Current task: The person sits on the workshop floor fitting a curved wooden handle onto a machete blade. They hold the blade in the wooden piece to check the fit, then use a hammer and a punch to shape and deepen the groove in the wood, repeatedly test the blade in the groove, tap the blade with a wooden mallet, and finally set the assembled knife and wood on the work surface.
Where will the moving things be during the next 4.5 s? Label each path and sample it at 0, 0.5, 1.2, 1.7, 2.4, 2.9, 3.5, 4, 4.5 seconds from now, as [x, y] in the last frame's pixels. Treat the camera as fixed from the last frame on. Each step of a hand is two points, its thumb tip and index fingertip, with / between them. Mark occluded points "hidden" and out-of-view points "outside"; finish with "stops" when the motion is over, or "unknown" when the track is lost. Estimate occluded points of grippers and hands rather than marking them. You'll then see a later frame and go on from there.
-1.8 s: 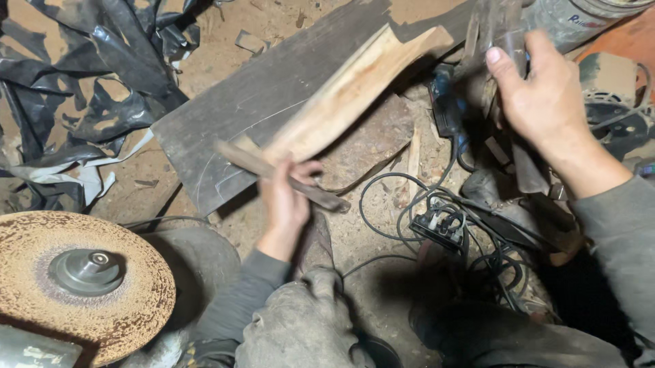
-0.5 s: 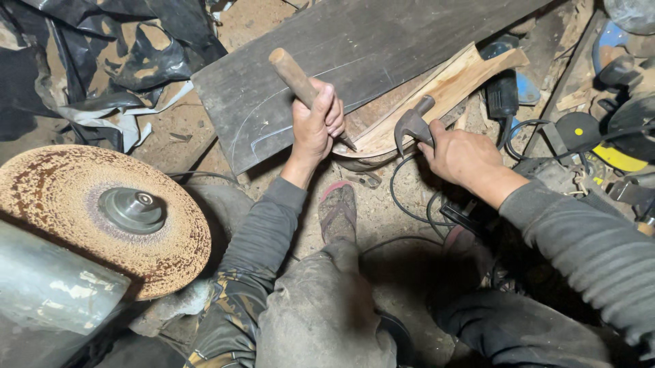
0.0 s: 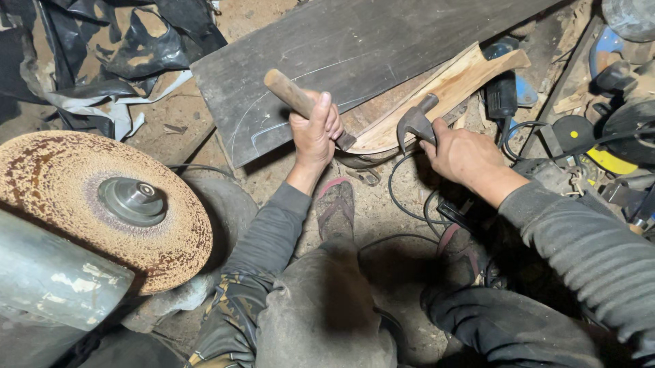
curved hollowed wooden piece: [440, 92] [440, 92] [440, 92] [440, 92] [463, 96] [515, 85] stops
wooden-handled chisel: [309, 108] [329, 130] [315, 165] [323, 160] [347, 159] [311, 115] [344, 112] [344, 127] hidden
claw hammer: [435, 140] [438, 141] [434, 141] [420, 118] [491, 193] [488, 191] [481, 189] [481, 189] [342, 157]
left hand: [325, 96]/[321, 106] [356, 124]/[346, 129] [342, 150]/[341, 153] [348, 141]/[344, 148] [342, 167]/[360, 136] [339, 105]/[335, 109] [366, 95]/[360, 107] [367, 115]/[361, 124] [359, 130]/[354, 136]
right hand: [425, 145]/[442, 134] [426, 145]/[443, 134] [421, 143]/[440, 133] [400, 126]/[425, 101] [471, 182]/[484, 171] [467, 179]/[479, 169] [462, 180]/[477, 172] [456, 171]/[471, 166] [362, 188]/[393, 152]

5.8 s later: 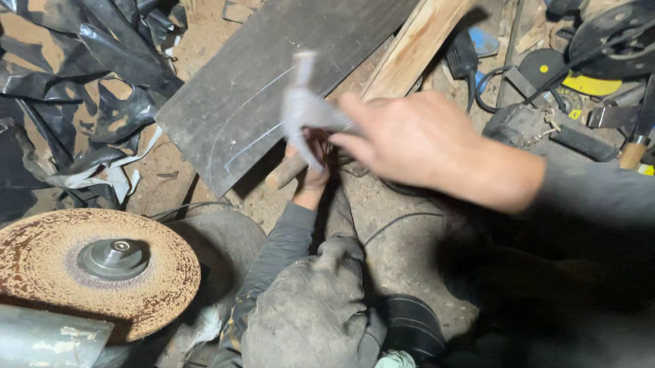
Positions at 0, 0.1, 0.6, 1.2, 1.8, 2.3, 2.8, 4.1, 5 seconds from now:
curved hollowed wooden piece: [414, 49] [414, 49] [414, 49] [389, 68] [353, 51] [358, 48] [352, 50] [336, 65] [330, 64]
wooden-handled chisel: [297, 162] [293, 160] [276, 158] [432, 127] [401, 148] [398, 143] [405, 151] [396, 153] [423, 148]
claw hammer: [353, 127] [402, 119] [390, 185] [369, 190] stops
left hand: [302, 125]/[308, 127] [300, 148]/[303, 147] [270, 162]/[281, 142] [334, 151]/[337, 128] [359, 152]/[344, 136] [361, 154]/[349, 145] [359, 156]/[347, 143] [355, 153]/[340, 137] [349, 158]/[338, 151]
right hand: [345, 147]/[363, 124] [389, 138]/[402, 113] [374, 183]/[375, 172] [402, 124]/[392, 96] [376, 153]/[393, 142] [384, 155]/[389, 141] [402, 154]/[388, 135] [367, 138]/[365, 119] [380, 154]/[363, 136]

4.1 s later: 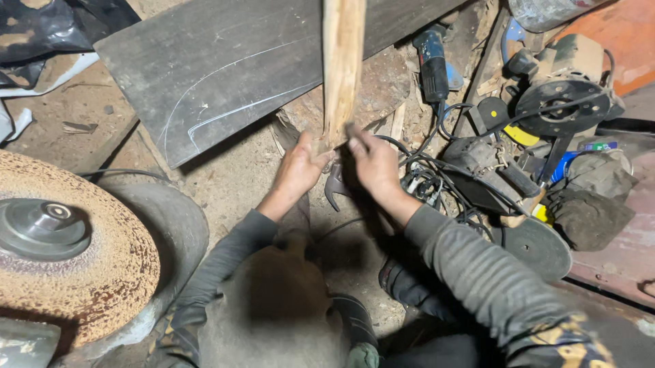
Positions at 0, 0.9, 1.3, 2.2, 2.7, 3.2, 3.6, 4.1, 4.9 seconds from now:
curved hollowed wooden piece: [343, 56] [340, 53] [337, 55] [335, 48] [334, 52] [334, 59] [328, 48] stops
wooden-handled chisel: [374, 158] [399, 160] [399, 159] [378, 168] [403, 156] [397, 172] [371, 168] [399, 151] [403, 147]
left hand: [330, 150]/[317, 130] [325, 153]/[312, 144] [327, 152]/[314, 142] [329, 150]/[305, 127] [327, 153]/[312, 142] [328, 156]/[313, 143] [326, 148]/[312, 135] [329, 145]/[311, 135] [332, 150]/[317, 146]
right hand: [349, 138]/[351, 119] [358, 157]/[343, 134] [350, 152]/[350, 152] [339, 152]/[338, 132] [350, 152]/[340, 137] [350, 164]/[341, 147] [336, 151]/[335, 130] [347, 144]/[339, 128] [362, 147]/[365, 149]

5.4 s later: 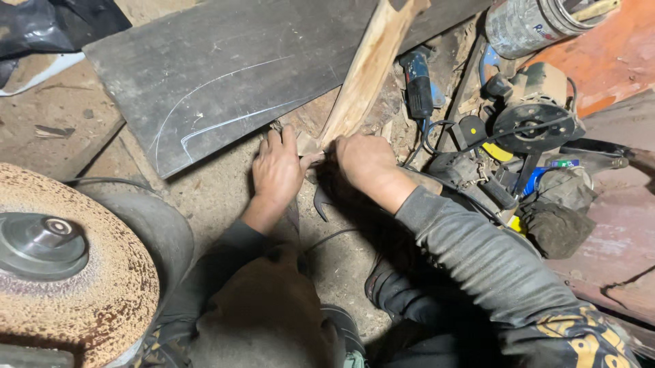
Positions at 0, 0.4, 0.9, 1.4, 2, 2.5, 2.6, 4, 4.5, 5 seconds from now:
curved hollowed wooden piece: [368, 70] [376, 85] stops
wooden-handled chisel: [389, 170] [400, 156] [367, 98] [385, 159] [324, 103] [313, 106] [313, 106] [297, 100] [242, 108] [372, 232]
claw hammer: [343, 202] [343, 202] [343, 202] [356, 225] [379, 271] [380, 262] [380, 262] [423, 204] [362, 242] [355, 249]
left hand: [316, 156]/[288, 132] [321, 152]/[300, 106] [372, 121]/[370, 108] [383, 157]/[395, 151] [352, 114]/[338, 123] [341, 114]/[330, 123] [342, 115]/[330, 123] [324, 103]/[314, 115] [256, 94]/[258, 116] [371, 229]/[391, 227]
right hand: [348, 152]/[349, 152] [386, 153]/[389, 150] [403, 139]/[414, 136] [349, 229]/[358, 210] [381, 287]/[388, 270] [383, 278]/[391, 265] [382, 278]/[391, 264] [414, 213]/[431, 214] [354, 246]/[370, 243] [373, 177]/[353, 179]

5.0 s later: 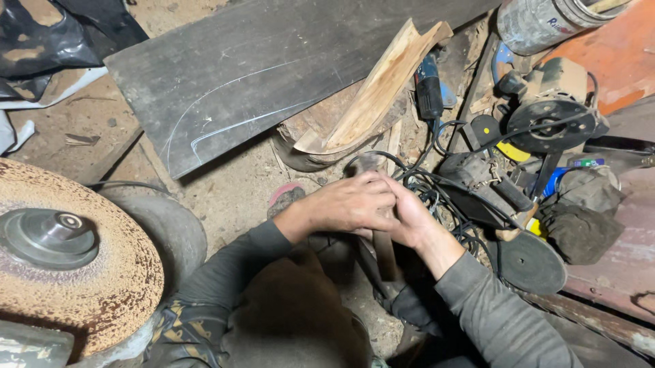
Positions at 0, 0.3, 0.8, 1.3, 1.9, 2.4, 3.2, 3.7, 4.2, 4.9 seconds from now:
curved hollowed wooden piece: [379, 90] [379, 90] [393, 95] [386, 87] [365, 87] [381, 96] [352, 75] [338, 76] [334, 75] [329, 81]
wooden-handled chisel: [381, 233] [407, 207] [388, 197] [381, 188] [382, 180] [368, 207] [385, 179] [375, 181] [355, 174] [355, 177]
left hand: [378, 229]/[399, 227] [338, 166]/[330, 123] [321, 163]/[334, 154] [323, 163]/[332, 147] [332, 177]/[314, 166] [325, 168]/[315, 163] [312, 153]/[302, 152] [307, 152]/[300, 153] [304, 149]/[295, 148] [308, 154]/[300, 155]
right hand: [381, 178]/[361, 180] [403, 162]/[394, 178] [379, 178]/[380, 185] [375, 181]/[384, 177] [373, 177]/[374, 174] [350, 182]/[356, 200] [354, 170]/[335, 146] [345, 175]/[337, 163] [334, 167]/[326, 145] [344, 177]/[343, 157]

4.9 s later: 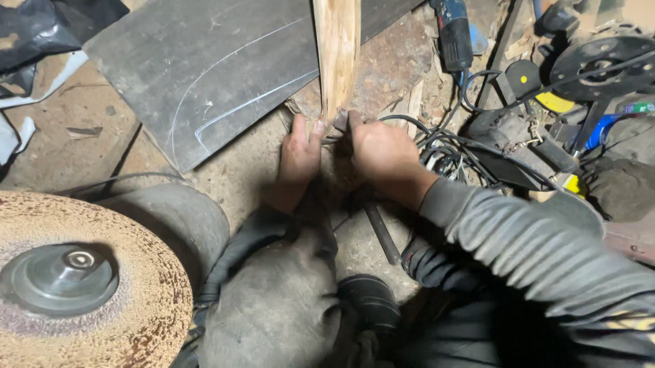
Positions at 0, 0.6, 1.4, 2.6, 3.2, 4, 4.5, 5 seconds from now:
curved hollowed wooden piece: [338, 36] [344, 28] [338, 38] [352, 27] [330, 30] [334, 24] [337, 21] [341, 20]
wooden-handled chisel: [374, 145] [378, 148] [373, 147] [379, 143] [356, 148] [363, 143] [395, 145] [390, 129]
left hand: [320, 123]/[311, 125] [318, 119]/[308, 120] [319, 123]/[311, 123] [324, 119]/[311, 121] [320, 120]/[307, 117] [315, 116]/[303, 117] [319, 117]/[303, 109] [322, 118]/[308, 110]
right hand: [362, 147]/[359, 124] [357, 143]/[361, 118] [359, 153]/[354, 122] [354, 139]/[362, 131] [343, 136]/[352, 132] [352, 136]/[357, 123] [360, 134]/[357, 121] [363, 116]/[366, 105]

